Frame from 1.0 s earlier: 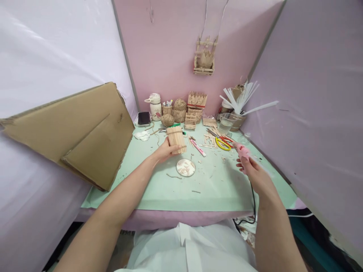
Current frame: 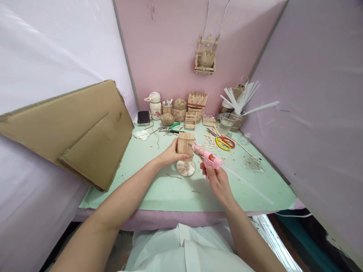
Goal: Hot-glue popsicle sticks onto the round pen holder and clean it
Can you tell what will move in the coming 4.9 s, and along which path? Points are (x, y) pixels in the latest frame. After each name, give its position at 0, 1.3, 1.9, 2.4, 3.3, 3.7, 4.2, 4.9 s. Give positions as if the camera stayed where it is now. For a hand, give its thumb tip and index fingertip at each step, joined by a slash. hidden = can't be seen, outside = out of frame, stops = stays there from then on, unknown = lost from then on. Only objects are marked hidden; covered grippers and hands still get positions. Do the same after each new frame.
pink hot glue gun: (209, 159) (209, 158) (209, 158) (207, 159) (246, 166) (249, 169) stops
left hand: (190, 156)/(186, 138) (190, 158)/(187, 139) (190, 157)/(187, 139) (190, 157)/(186, 137) (186, 149)/(181, 135) (187, 150)/(181, 135) (187, 151)/(181, 136) (187, 154)/(182, 137)
right hand: (207, 165)/(201, 168) (208, 164)/(202, 169) (208, 164)/(202, 170) (205, 165)/(203, 166) (248, 166)/(250, 160) (202, 161)/(202, 160) (202, 162)/(201, 162) (189, 142)/(190, 136)

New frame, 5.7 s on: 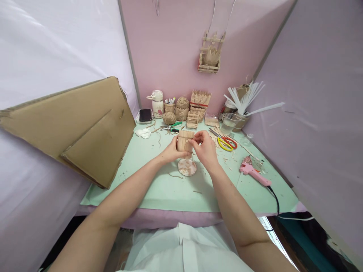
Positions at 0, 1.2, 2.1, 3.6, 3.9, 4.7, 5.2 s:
round popsicle-stick pen holder: (185, 141) (185, 141) (182, 141) (176, 136) stops
left hand: (190, 154)/(184, 137) (190, 155)/(186, 137) (184, 142)/(185, 137) (181, 143)/(175, 132) (180, 146)/(173, 133) (204, 158)/(207, 153) (202, 160)/(204, 155)
right hand: (191, 140)/(195, 136) (190, 140)/(196, 137) (181, 150)/(183, 141) (180, 153)/(188, 139) (181, 152)/(187, 140) (196, 148)/(197, 138) (196, 148)/(197, 138)

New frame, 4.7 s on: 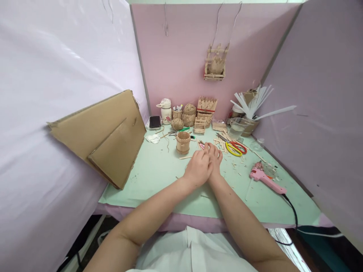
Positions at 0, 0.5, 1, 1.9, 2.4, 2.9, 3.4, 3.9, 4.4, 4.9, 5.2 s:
left hand: (211, 162)/(213, 157) (209, 164)/(211, 159) (211, 164)/(213, 160) (209, 166)/(212, 166) (208, 165)/(209, 162) (208, 166)/(209, 162) (206, 163)/(207, 163) (197, 159)/(197, 161) (188, 161)/(194, 162) (190, 164)/(193, 164) (194, 164)/(196, 165)
right hand: (203, 152)/(204, 143) (203, 152)/(204, 142) (204, 152)/(204, 141) (203, 152)/(203, 141) (201, 152)/(201, 141) (201, 152)/(200, 141) (202, 152)/(201, 141) (207, 153)/(204, 154) (205, 158)/(203, 159) (204, 161)/(201, 160) (203, 160)/(201, 160)

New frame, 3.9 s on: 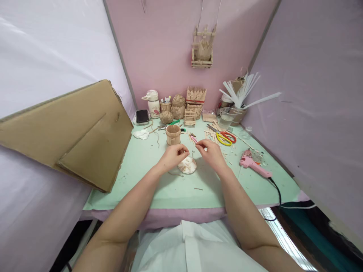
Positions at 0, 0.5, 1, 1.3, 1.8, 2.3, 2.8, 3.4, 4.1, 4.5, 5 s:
left hand: (188, 152)/(188, 154) (179, 156)/(186, 156) (182, 158)/(185, 158) (186, 158)/(188, 158) (185, 155)/(188, 157) (182, 152)/(186, 150) (185, 152)/(185, 150) (189, 152)/(187, 150) stops
right hand: (198, 145)/(196, 146) (197, 150)/(195, 152) (195, 154)/(193, 153) (195, 153)/(192, 153) (194, 154)/(192, 154) (191, 161)/(189, 163) (193, 158)/(191, 161) (193, 152)/(191, 152) (191, 153)/(189, 153) stops

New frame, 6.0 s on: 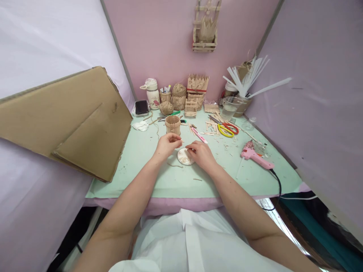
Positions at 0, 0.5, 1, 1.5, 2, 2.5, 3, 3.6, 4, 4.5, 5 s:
left hand: (183, 141)/(181, 139) (183, 141)/(181, 139) (183, 142)/(180, 139) (184, 143)/(182, 141) (186, 145)/(184, 142) (190, 144)/(187, 140) (189, 145)/(187, 142) (189, 144)/(185, 141) (189, 143)/(185, 142) (190, 143)/(185, 142) (190, 145)/(186, 145)
right hand: (189, 149)/(185, 150) (184, 152)/(182, 155) (184, 152)/(182, 155) (190, 144)/(187, 147) (189, 145)/(187, 147) (189, 142)/(190, 145) (191, 141)/(192, 144) (189, 142)/(190, 146) (189, 142)/(190, 146) (189, 142)/(190, 145) (211, 152)/(211, 156)

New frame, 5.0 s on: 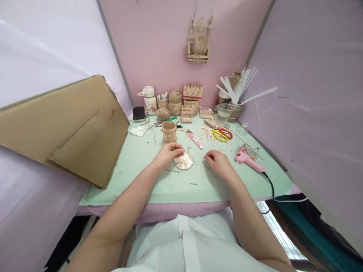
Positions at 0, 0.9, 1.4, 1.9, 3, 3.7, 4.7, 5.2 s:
pink hot glue gun: (246, 159) (245, 157) (231, 152) (208, 157) (207, 157) (206, 157) (206, 157) (224, 151)
small pale wooden decoration: (183, 151) (183, 150) (181, 146) (180, 144) stops
left hand: (187, 150)/(183, 150) (186, 148)/(182, 149) (183, 147)/(180, 144) (183, 147)/(179, 143) (184, 148)/(180, 143) (183, 148)/(180, 143) (182, 146)/(179, 142) (181, 145)/(177, 142)
right hand: (207, 156)/(206, 160) (245, 160)/(249, 156) (232, 152)/(225, 154) (211, 158)/(203, 161) (210, 158)/(202, 161) (210, 158)/(202, 163) (210, 158)/(202, 163) (223, 155)/(221, 155)

